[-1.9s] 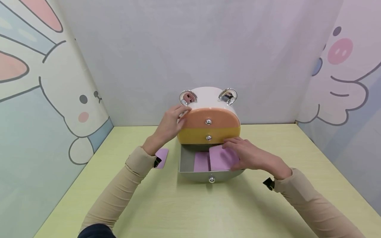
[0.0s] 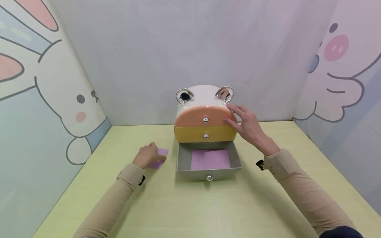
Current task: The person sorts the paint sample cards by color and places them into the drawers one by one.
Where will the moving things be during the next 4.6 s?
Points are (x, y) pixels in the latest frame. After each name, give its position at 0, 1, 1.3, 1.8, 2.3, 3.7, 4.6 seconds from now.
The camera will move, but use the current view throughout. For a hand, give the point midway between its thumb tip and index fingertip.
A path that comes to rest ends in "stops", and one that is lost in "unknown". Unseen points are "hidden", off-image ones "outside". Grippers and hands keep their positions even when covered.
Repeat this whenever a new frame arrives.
purple paint sample card: (157, 158) (158, 155) (163, 155) (179, 155) (191, 155) (203, 159) (203, 159)
left hand: (156, 156) (161, 156) (166, 158) (182, 158) (195, 160) (216, 186) (216, 178)

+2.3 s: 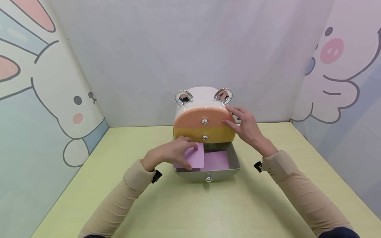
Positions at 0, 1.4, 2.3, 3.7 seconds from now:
purple paint sample card: (190, 156) (202, 160) (202, 160) hidden
gray drawer with silver knob: (208, 164) (208, 164) (207, 161) (206, 154)
left hand: (194, 161) (215, 188) (215, 179) (213, 164)

